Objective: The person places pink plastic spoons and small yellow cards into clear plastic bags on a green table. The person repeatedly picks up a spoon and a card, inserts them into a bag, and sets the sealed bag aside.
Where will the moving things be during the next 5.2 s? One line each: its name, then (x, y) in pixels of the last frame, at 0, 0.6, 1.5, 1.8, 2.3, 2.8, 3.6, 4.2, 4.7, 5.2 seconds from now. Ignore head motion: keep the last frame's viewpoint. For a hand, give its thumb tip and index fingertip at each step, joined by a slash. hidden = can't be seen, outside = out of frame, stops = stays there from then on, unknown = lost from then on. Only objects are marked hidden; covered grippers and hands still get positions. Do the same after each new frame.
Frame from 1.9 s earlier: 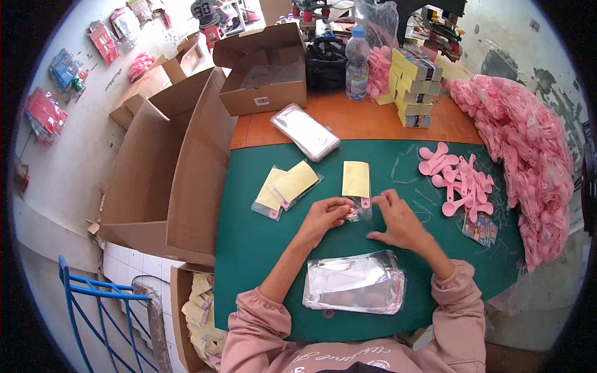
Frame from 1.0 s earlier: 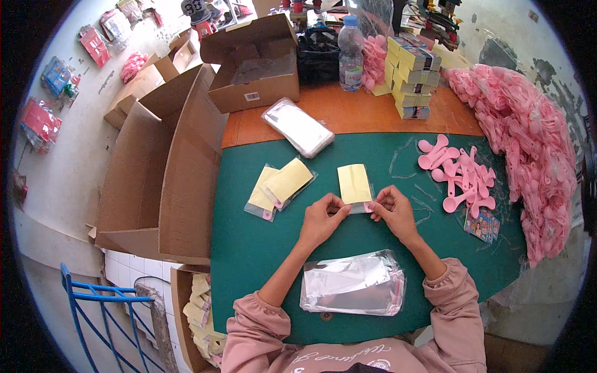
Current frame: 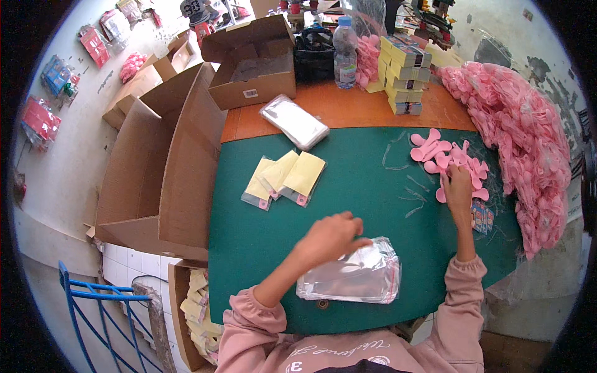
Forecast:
clear plastic bag: hidden (360, 267) (351, 272) (352, 248) (365, 238) (369, 223) (357, 197) (352, 217) (351, 228) (353, 208)
pink plastic spoon: hidden (469, 172) (396, 278) (406, 236) (386, 233) (360, 236) (337, 217) (339, 231) (340, 235) (339, 218)
picture card with yellow back: (482, 217) (482, 217) (482, 217) (482, 217) (482, 217) (482, 217) (481, 217) (390, 210) (362, 217) (349, 205)
left hand: (358, 240)/(350, 226) (365, 269)/(358, 240) (352, 260)/(358, 252) (355, 247)/(355, 235) (371, 234)/(375, 216) (374, 219)/(381, 225) (342, 186)/(358, 193) (354, 203)/(361, 204) (351, 216)/(354, 195) (335, 205)/(335, 204)
right hand: (443, 176)/(448, 170) (463, 172)/(463, 166) (407, 277)/(411, 267) (425, 232)/(433, 228) (407, 217)/(415, 213) (402, 219)/(398, 211) (501, 215)/(507, 215) (412, 190)/(417, 185) (373, 214)/(376, 204) (384, 202)/(386, 196)

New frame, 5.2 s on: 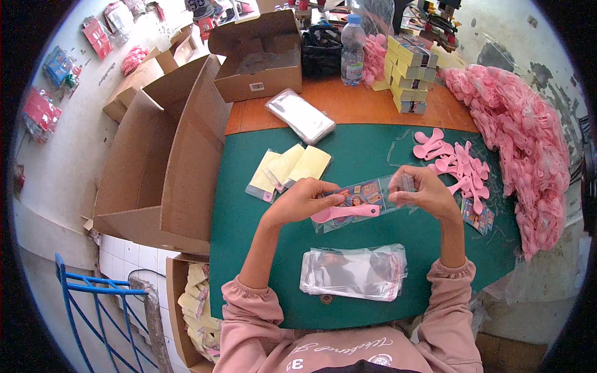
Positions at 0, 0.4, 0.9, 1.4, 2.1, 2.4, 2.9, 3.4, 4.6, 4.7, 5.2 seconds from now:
clear plastic bag: (359, 202) (357, 200) (354, 201) (379, 177) (355, 168) (347, 173) (351, 175) (352, 177) (355, 181) stops
pink plastic spoon: (345, 212) (341, 211) (343, 212) (373, 180) hidden hidden hidden hidden hidden hidden hidden
picture card with yellow back: (356, 199) (352, 197) (354, 197) (377, 172) (355, 160) (349, 162) (350, 169) (352, 172) (353, 177) stops
left hand: (341, 199)/(340, 199) (338, 199)/(337, 198) (340, 201)/(340, 200) (341, 183)/(338, 166) (332, 194)/(328, 183) (337, 198)/(331, 185) (337, 194)/(336, 183) (343, 207)/(336, 184) (349, 207)/(346, 204) (348, 207)/(344, 205) (345, 204)/(344, 193)
right hand: (390, 197)/(392, 191) (426, 176)/(422, 175) (397, 189)/(391, 184) (389, 179)/(396, 178) (357, 200)/(355, 191) (353, 209)/(353, 202) (349, 217)/(351, 208) (352, 223)/(355, 216) (371, 202)/(371, 202) (371, 201)/(370, 201) (372, 198)/(371, 190)

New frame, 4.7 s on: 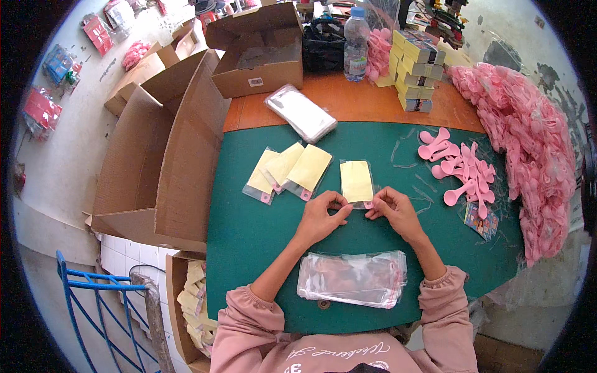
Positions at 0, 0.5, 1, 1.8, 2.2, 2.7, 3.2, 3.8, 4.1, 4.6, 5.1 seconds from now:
clear plastic bag: (356, 184) (357, 185) (320, 181) stops
picture card with yellow back: (356, 180) (357, 181) (321, 178) stops
clear plastic bag: hidden hidden (353, 279) (353, 275) (358, 254) (357, 228) (361, 226) (363, 230) (359, 230) (361, 224) (349, 206)
pink plastic spoon: (459, 192) (459, 192) (459, 190) (422, 232) (399, 248) (400, 202) (403, 198) (394, 203) (389, 211) (356, 230) (325, 227)
left hand: (348, 209)/(344, 206) (346, 206)/(345, 194) (364, 252)/(360, 236) (370, 262)/(370, 252) (364, 248)/(360, 240) (360, 213)/(356, 201) (362, 212)/(361, 213) (362, 212)/(364, 211) (366, 215)/(370, 211) (368, 208)/(376, 216) (349, 185)/(361, 191)
right hand: (372, 203)/(372, 203) (374, 199)/(374, 191) (466, 196)/(465, 187) (436, 206)/(437, 199) (406, 232)/(412, 226) (422, 191)/(438, 186) (426, 192)/(443, 191) (417, 195)/(434, 191) (410, 198)/(423, 194) (396, 213)/(392, 203) (488, 225)/(493, 223)

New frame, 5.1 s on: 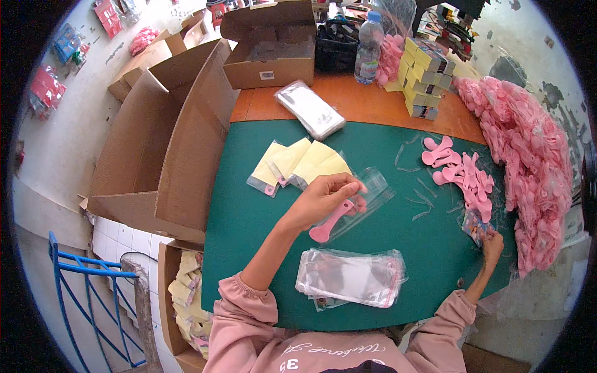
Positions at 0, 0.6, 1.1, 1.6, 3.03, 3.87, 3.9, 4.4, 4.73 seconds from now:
clear plastic bag: (354, 202) (357, 213) (359, 227) (362, 230) (375, 180) (371, 188) (372, 188) (375, 186) (374, 183)
pink plastic spoon: (332, 220) (334, 227) (343, 230) (343, 237) hidden hidden hidden hidden hidden
picture card with yellow back: (477, 227) (415, 191) (377, 223) (366, 229) (379, 171) (372, 179) stops
left hand: (355, 182)/(365, 190) (362, 194)/(369, 205) (372, 212)/(376, 204) (365, 215)/(366, 182) (358, 210)/(354, 181) (354, 206)/(367, 209) (355, 205)/(367, 210) (358, 207)/(365, 199) (360, 207)/(357, 204)
right hand: (483, 234)/(489, 232) (443, 196)/(446, 188) (393, 209)/(401, 203) (377, 219)/(385, 209) (360, 217)/(364, 207) (442, 185)/(449, 176) (439, 187)/(447, 173) (382, 211)/(386, 204) (385, 208)/(385, 207)

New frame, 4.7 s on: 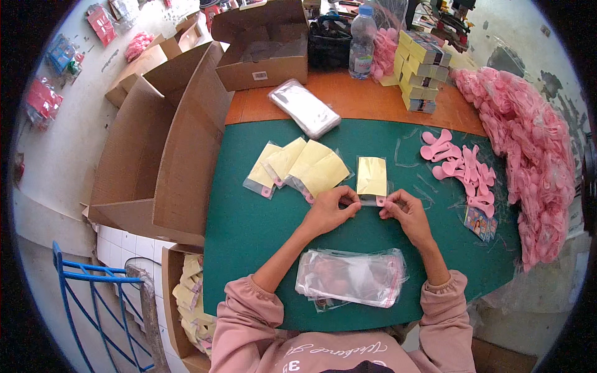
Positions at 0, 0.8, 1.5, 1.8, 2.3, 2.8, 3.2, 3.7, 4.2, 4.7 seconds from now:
clear plastic bag: (372, 181) (369, 183) (358, 194) (316, 179) (303, 181) stops
picture card with yellow back: (372, 176) (369, 179) (357, 188) (318, 174) (306, 175) stops
clear plastic bag: hidden hidden hidden (351, 277) (354, 272) (356, 263) (363, 226) (364, 220) (368, 212) (351, 201)
pink plastic spoon: hidden hidden hidden (455, 169) (458, 164) (404, 238) (409, 197) (372, 214) (355, 227) (343, 217)
left hand: (359, 206)/(356, 203) (359, 197)/(344, 177) (340, 189)/(334, 166) (307, 175)/(303, 154) (375, 261)/(373, 249) (368, 254)/(364, 248) (369, 220)/(366, 210) (367, 209)/(369, 207) (353, 189)/(371, 201) (336, 169)/(352, 185)
right hand: (384, 206)/(385, 205) (385, 203)/(386, 186) (385, 203)/(379, 190) (458, 174)/(454, 161) (453, 171)/(450, 166) (413, 232)/(411, 229) (428, 186)/(436, 173) (398, 204)/(400, 195) (476, 163)/(476, 153) (484, 227)/(492, 225)

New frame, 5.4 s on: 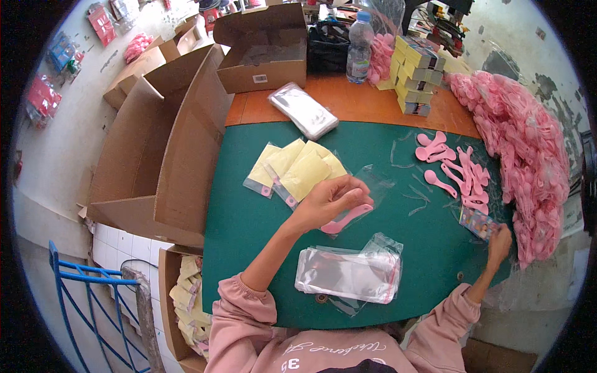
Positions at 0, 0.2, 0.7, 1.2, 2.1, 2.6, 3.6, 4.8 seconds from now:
clear plastic bag: (356, 198) (357, 202) (355, 210) (358, 226) (394, 187) (373, 173) (365, 184) (368, 187)
pink plastic spoon: (345, 219) (343, 221) (348, 220) (347, 235) (384, 190) hidden hidden (376, 194)
picture card with yellow back: (479, 223) (471, 197) (397, 200) (374, 224) (387, 181) (376, 165) (362, 177) (371, 173)
left hand: (358, 189)/(363, 192) (356, 192)/(365, 197) (359, 197)/(362, 198) (368, 220)/(376, 210) (354, 197)/(350, 170) (352, 204)/(348, 178) (359, 211)/(367, 208) (354, 202)/(353, 193)
right hand: (492, 226)/(497, 224) (488, 197)/(489, 191) (424, 184)/(423, 177) (397, 213)/(399, 206) (402, 178)/(407, 177) (365, 211)/(367, 200) (374, 215)/(377, 213) (380, 204)/(382, 195)

